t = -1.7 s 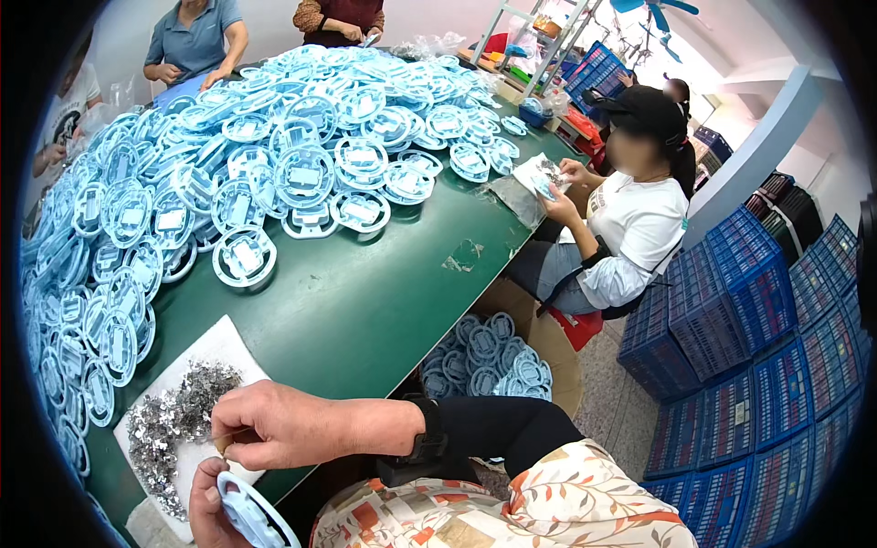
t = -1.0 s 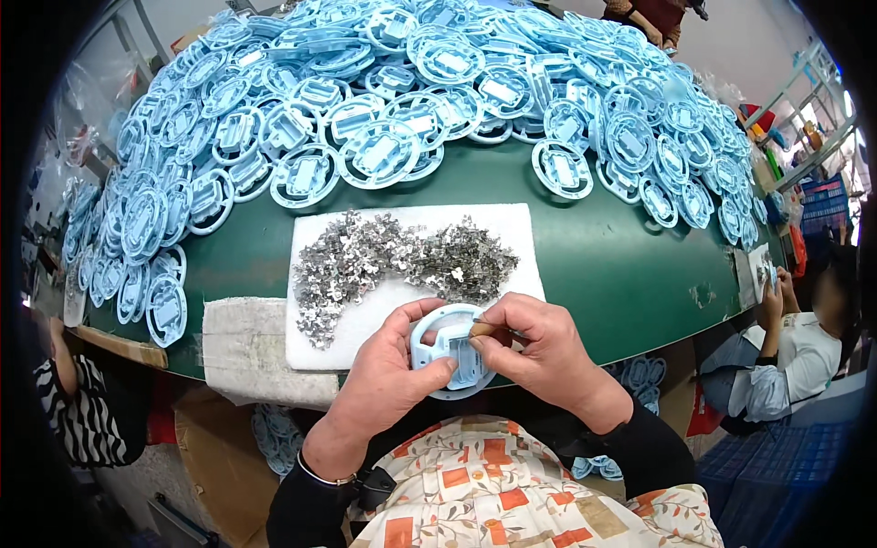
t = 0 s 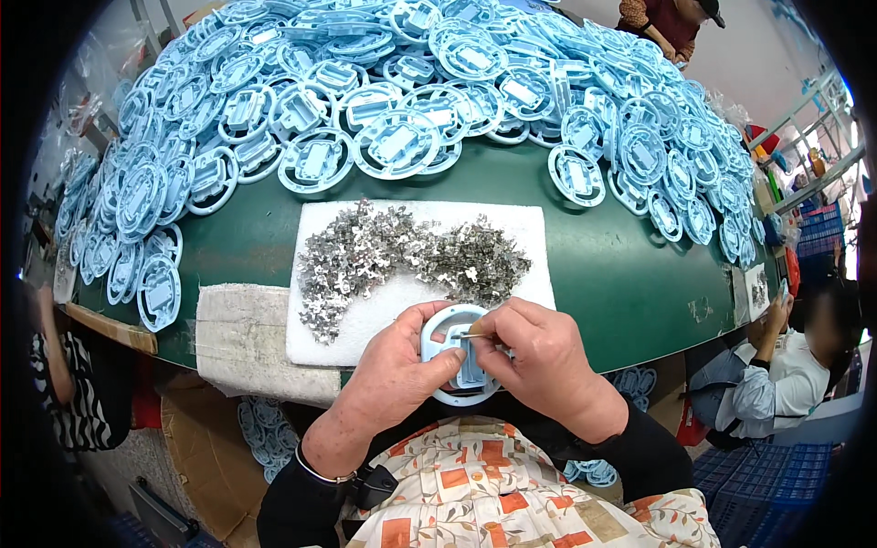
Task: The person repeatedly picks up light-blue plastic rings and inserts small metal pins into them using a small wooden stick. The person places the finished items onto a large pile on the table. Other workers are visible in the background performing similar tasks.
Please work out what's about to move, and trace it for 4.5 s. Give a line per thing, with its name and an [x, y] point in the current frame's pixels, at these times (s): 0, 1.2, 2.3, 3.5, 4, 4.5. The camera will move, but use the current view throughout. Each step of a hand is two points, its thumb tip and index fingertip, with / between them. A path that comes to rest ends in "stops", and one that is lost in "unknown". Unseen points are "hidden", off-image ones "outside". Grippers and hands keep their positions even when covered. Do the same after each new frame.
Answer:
light-blue plastic ring: [462, 355] [465, 354] [481, 361] [435, 360] [504, 354] [435, 390]
thin stick tool: [478, 336] hidden [521, 306] [508, 320] [503, 316] [497, 311]
left hand: [462, 352]/[449, 313] [461, 348]/[450, 311] [460, 357]/[461, 309] [453, 373]/[475, 322] [468, 361]/[473, 314] [420, 371]/[431, 357]
right hand: [482, 342]/[489, 337] [520, 357]/[488, 333] [513, 336]/[489, 325] [473, 351]/[474, 335] [548, 372]/[539, 349] [464, 337]/[456, 321]

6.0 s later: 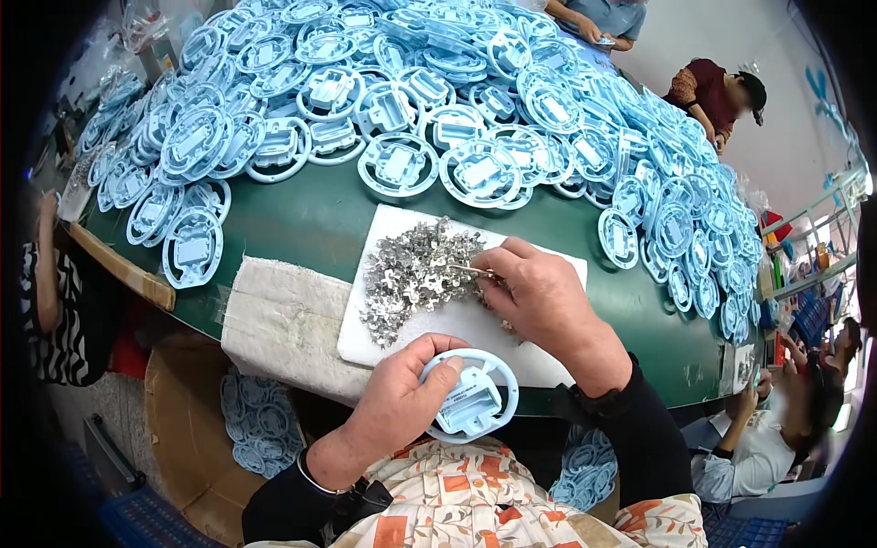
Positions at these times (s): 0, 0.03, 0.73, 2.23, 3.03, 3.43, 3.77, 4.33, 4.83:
light-blue plastic ring: [469, 396] [469, 396] [467, 398] [466, 400] [466, 395] [465, 397] [467, 404] [457, 380] [472, 384]
thin stick tool: [470, 270] [470, 269] [451, 273] [456, 272] [483, 260] [480, 264] [489, 274] [490, 270] [520, 271]
left hand: [455, 363]/[465, 353] [456, 364]/[465, 354] [457, 366]/[465, 356] [456, 362]/[466, 357] [447, 347]/[463, 344] [450, 349]/[466, 347] [454, 340]/[469, 342] [449, 315]/[455, 303] [471, 321]/[473, 322]
right hand: [485, 285]/[486, 272] [484, 284]/[484, 271] [472, 289]/[471, 273] [469, 287]/[469, 275] [482, 278]/[489, 279] [482, 285]/[492, 280] [482, 298]/[485, 305] [489, 295]/[494, 288] [501, 306]/[499, 312]

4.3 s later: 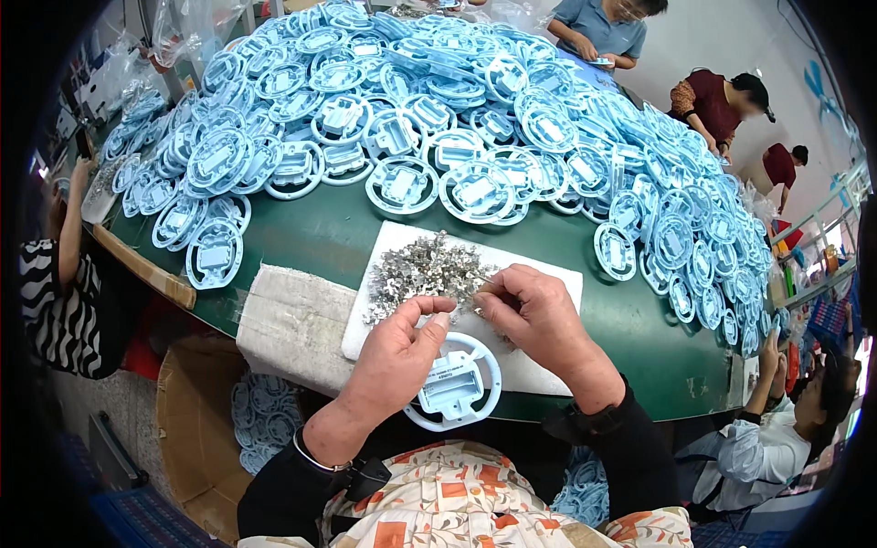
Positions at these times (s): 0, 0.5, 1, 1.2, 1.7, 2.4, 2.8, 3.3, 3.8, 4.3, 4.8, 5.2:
light-blue plastic ring: [452, 382] [465, 385] [459, 384] [460, 378] [452, 374] [429, 358] [438, 358] [440, 352] [426, 364] [454, 394] [424, 380] [455, 412]
thin stick tool: [484, 279] [510, 280] [506, 293] [507, 283] [501, 279] [493, 281] [492, 280] [491, 279] [489, 277] [507, 281] [565, 319] [536, 354]
small metal clip: [463, 307] [477, 319] [477, 322] [478, 318] [476, 318] hidden hidden hidden hidden hidden hidden hidden
left hand: [445, 321]/[452, 311] [464, 326]/[468, 328] [472, 338]/[465, 336] [467, 329]/[466, 327] [465, 329]/[463, 321] [436, 312]/[433, 309] [456, 314]/[452, 306] [448, 301]/[448, 299] [431, 313]/[434, 310] [474, 352]/[473, 346] [416, 322]/[428, 326] [458, 364]/[466, 363]
right hand: [482, 303]/[488, 297] [491, 312]/[491, 318] [490, 316]/[492, 320] [492, 315]/[493, 320] [489, 316]/[488, 315] [480, 307]/[485, 301] [482, 310]/[490, 309] [480, 304]/[489, 303] [473, 297]/[473, 285] [494, 316]/[492, 324] [555, 338]/[554, 327] [545, 364]/[547, 357]

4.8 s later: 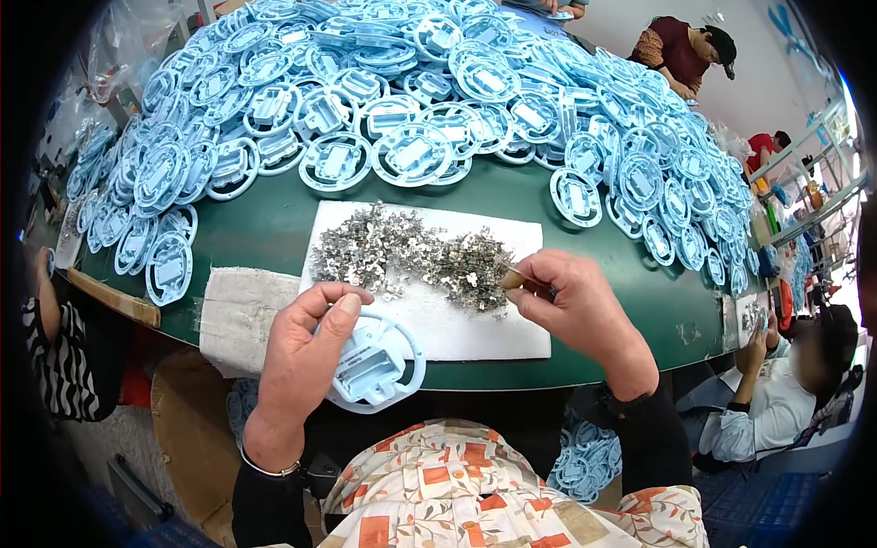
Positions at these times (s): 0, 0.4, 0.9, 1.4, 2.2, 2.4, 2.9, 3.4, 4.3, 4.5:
light-blue plastic ring: [373, 362] [413, 391] [463, 402] [468, 381] [448, 352] [448, 352] [449, 353] [458, 362] [451, 354] [451, 353]
thin stick tool: [522, 275] [499, 317] [520, 339] [518, 306] [483, 332] [483, 333] [471, 326] [505, 320] hidden hidden
left hand: [353, 301]/[369, 303] [407, 339]/[418, 337] [476, 339]/[482, 346] [478, 337]/[473, 336] [430, 325]/[438, 306] [431, 326]/[439, 306] [430, 327]/[439, 309] [463, 360]/[457, 310] [457, 353]/[446, 312] [456, 354]/[445, 313]
right hand: [514, 298]/[511, 286] [510, 327]/[512, 318] [497, 346]/[494, 333] [496, 333]/[490, 334] [492, 346]/[494, 336] [490, 345]/[495, 337] [473, 340]/[482, 328] [490, 337]/[487, 326] [502, 363]/[477, 335] [509, 362]/[482, 336]

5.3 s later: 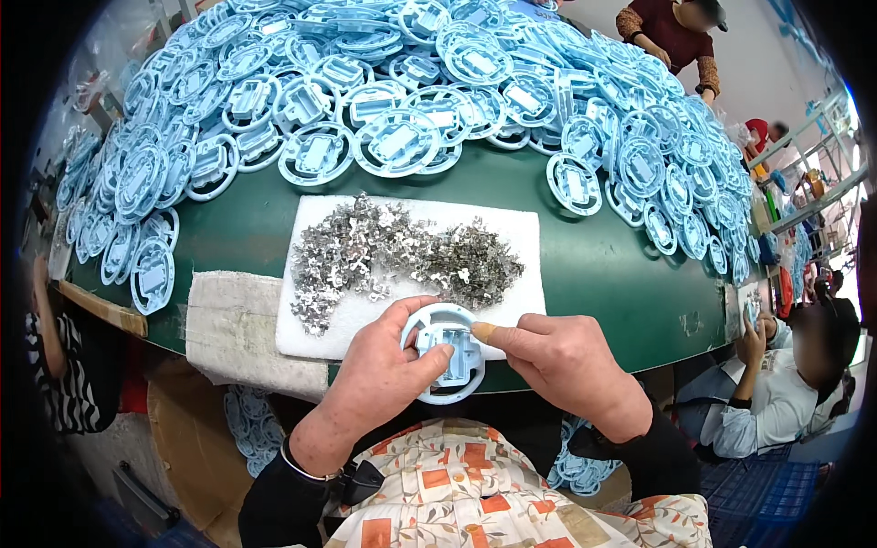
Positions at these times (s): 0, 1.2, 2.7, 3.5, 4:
light-blue plastic ring: [443, 353] [462, 368] [245, 444] hidden hidden
light-blue plastic ring: [397, 142] [397, 142] [397, 142] [397, 142] [420, 117]
left hand: [447, 350]/[436, 307] [435, 344]/[455, 307] [225, 420]/[272, 405] [305, 238]/[298, 215] [377, 122]/[387, 105]
right hand: [509, 357]/[484, 333] [514, 339]/[493, 323] [560, 359]/[554, 352] [573, 335]/[566, 332] [565, 348]/[559, 344]

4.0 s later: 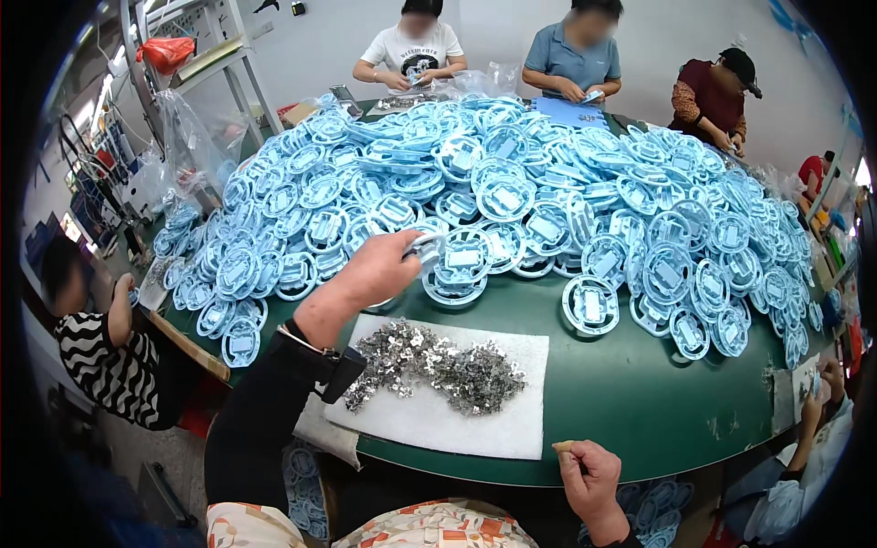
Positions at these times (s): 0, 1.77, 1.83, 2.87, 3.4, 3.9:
light-blue plastic ring: [454, 255] [415, 482] [415, 484] [404, 456] [397, 460] [403, 469]
thin stick tool: hidden [431, 383] [424, 385] hidden [452, 363] [437, 409]
left hand: [418, 261]/[429, 244] [421, 454]/[438, 461] [424, 454]/[437, 463] [409, 404]/[420, 398] [410, 410]/[414, 410] [420, 417]/[424, 420]
right hand: [565, 452]/[561, 448] [436, 397]/[436, 387] [431, 397]/[433, 387] [432, 414]/[439, 415] [438, 394]/[444, 401] [435, 423]/[441, 416]

